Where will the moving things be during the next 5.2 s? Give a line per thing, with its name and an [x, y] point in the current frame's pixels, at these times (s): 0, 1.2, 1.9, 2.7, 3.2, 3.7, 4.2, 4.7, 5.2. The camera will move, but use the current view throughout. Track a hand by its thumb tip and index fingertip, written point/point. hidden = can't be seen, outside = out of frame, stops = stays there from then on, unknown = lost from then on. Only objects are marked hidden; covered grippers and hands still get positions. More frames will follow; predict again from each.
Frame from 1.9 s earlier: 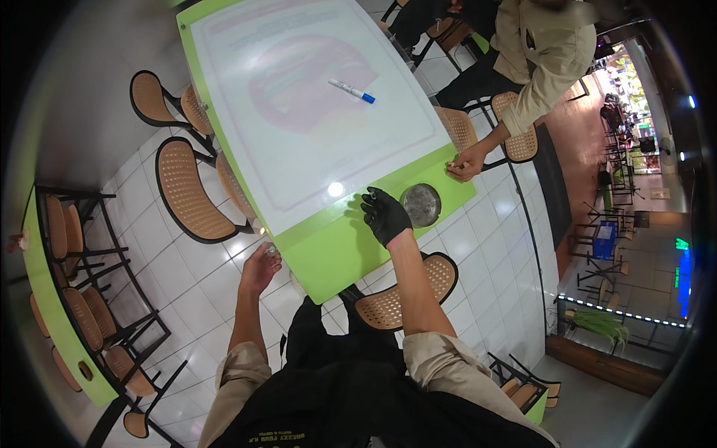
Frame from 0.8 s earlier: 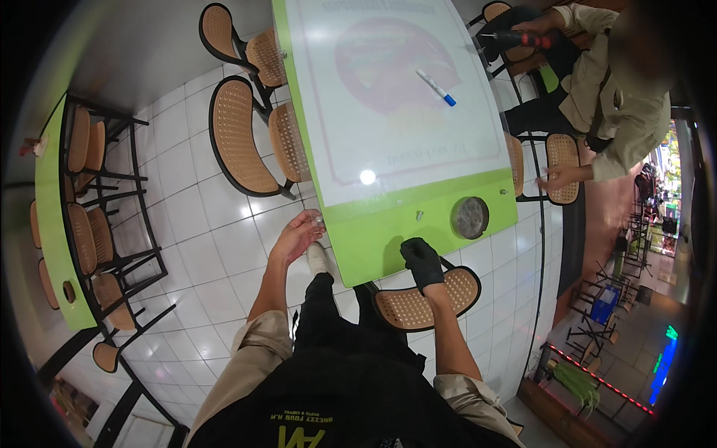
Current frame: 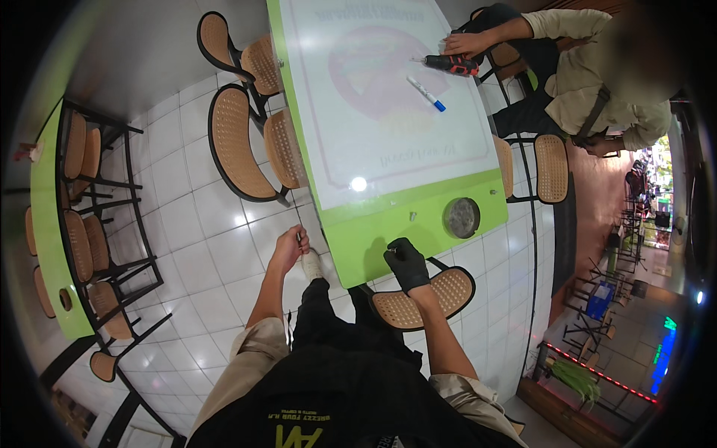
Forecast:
silver metal standoff: [301, 236] hidden [397, 224] [421, 231] stops
left hand: [299, 226]/[303, 236] [379, 239]/[378, 234] [397, 226]/[395, 218] [408, 221]/[409, 209] [452, 225]/[460, 218] [331, 251]/[335, 239] [178, 256]/[180, 252] [236, 90]/[244, 91] [283, 78]/[286, 93]
right hand: [388, 253]/[392, 249] [406, 246]/[411, 243] [410, 232]/[416, 228] [428, 253]/[436, 241] [455, 237]/[459, 231] [459, 252]/[468, 243] [350, 170]/[350, 170] [286, 79]/[301, 81] [283, 77]/[291, 81]

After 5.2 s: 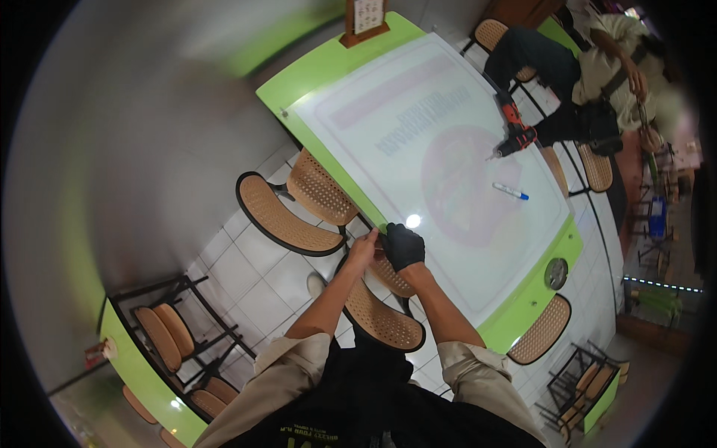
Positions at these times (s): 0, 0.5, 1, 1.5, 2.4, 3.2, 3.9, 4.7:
right hand: [384, 237]/[392, 235] [388, 241]/[393, 239] [384, 244]/[392, 242] [385, 248]/[393, 236] [382, 243]/[391, 236] [387, 243]/[391, 235] [396, 248]/[404, 246] [383, 251]/[386, 244]

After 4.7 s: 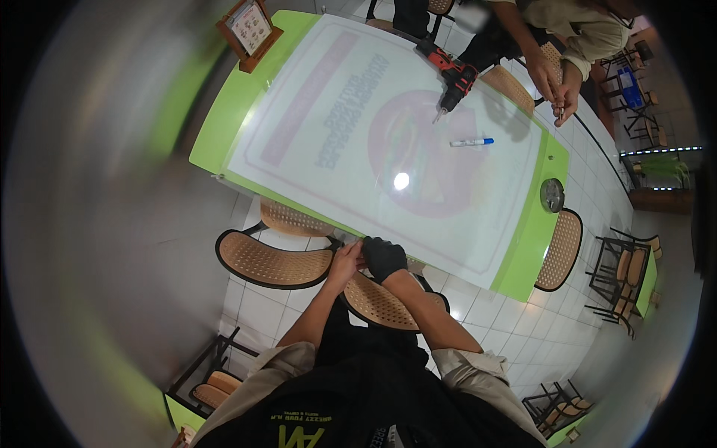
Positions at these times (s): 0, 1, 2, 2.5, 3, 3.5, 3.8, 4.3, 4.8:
left hand: [360, 242]/[367, 246] [356, 241]/[365, 242] [403, 276]/[396, 271] [314, 298]/[309, 296] [233, 228]/[239, 225] [226, 182]/[239, 183] [227, 179]/[238, 180] stops
right hand: [370, 254]/[371, 246] [410, 270]/[408, 271] [525, 217]/[521, 212] [556, 195]/[562, 189] [431, 220]/[426, 213] [230, 184]/[237, 179] [233, 182]/[235, 175] [225, 183]/[229, 174] [224, 181]/[228, 171]

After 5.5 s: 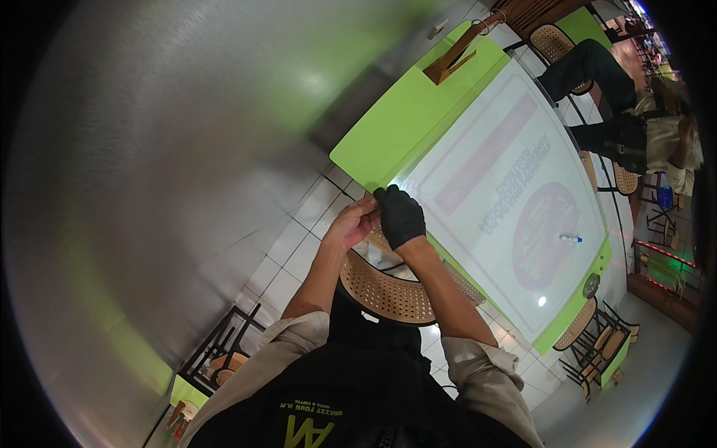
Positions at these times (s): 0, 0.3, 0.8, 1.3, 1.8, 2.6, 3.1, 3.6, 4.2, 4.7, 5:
silver metal standoff: [375, 199] [377, 200] [377, 201] [380, 201] [384, 201] [384, 204] [384, 205] [385, 208] stops
right hand: [378, 211]/[384, 199] [377, 209]/[383, 200] [378, 208]/[385, 198] [380, 208]/[380, 198] [392, 212]/[395, 210] [398, 220]/[399, 212] [396, 220]/[401, 213] [396, 222]/[399, 216] [399, 226]/[399, 217] [396, 225]/[398, 220] [393, 226]/[396, 217]

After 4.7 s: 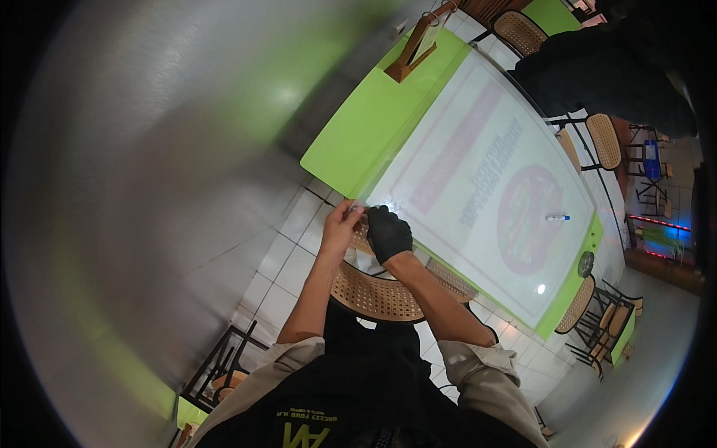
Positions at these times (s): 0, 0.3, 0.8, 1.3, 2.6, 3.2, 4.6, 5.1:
silver metal standoff: [354, 209] [355, 210] hidden hidden [466, 304] hidden hidden hidden
left hand: [360, 206]/[365, 203] [345, 202]/[361, 202] [347, 206]/[357, 204] [350, 206]/[360, 203] [467, 313]/[473, 299] [425, 263]/[420, 265] [382, 257]/[378, 252] [360, 162]/[362, 149]
right hand: [373, 224]/[374, 219] [369, 225]/[372, 215] [354, 211]/[361, 210] [359, 221]/[361, 210] [466, 295]/[461, 293] [579, 263]/[581, 259] [530, 302]/[535, 297] [521, 286]/[522, 284]

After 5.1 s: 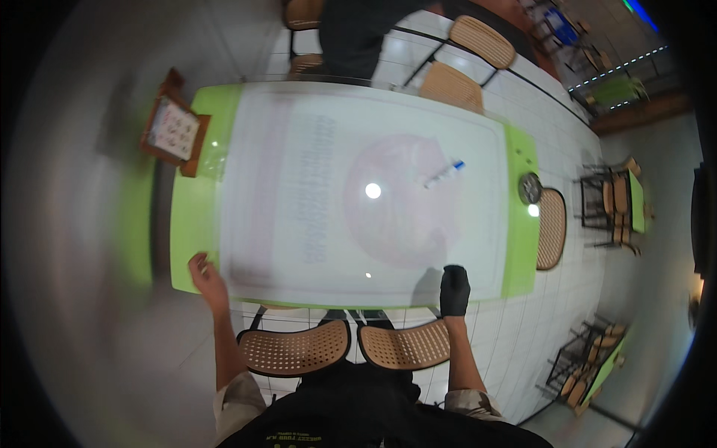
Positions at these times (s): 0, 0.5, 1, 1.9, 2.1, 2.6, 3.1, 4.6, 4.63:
white printed acrylic sign sheet: [370, 193] [369, 194] [365, 191] [365, 217] stops
silver metal standoff: [391, 86] [391, 86] hidden hidden [395, 97] [394, 103] [390, 99] [366, 96] [367, 94]
left hand: [207, 265]/[202, 254] [269, 215]/[269, 203] [230, 228]/[216, 220] [300, 196]/[299, 183] [360, 153]/[360, 137] [385, 124]/[381, 105] [382, 124]/[378, 104] [372, 123]/[371, 103] [373, 123]/[373, 103]
right hand: [447, 274]/[447, 270] [396, 86]/[414, 79] [394, 85]/[405, 85] [391, 101]/[402, 100] [386, 98]/[395, 91] [399, 106]/[401, 97] [392, 102]/[394, 94] [380, 104]/[378, 99] [383, 102]/[380, 98]

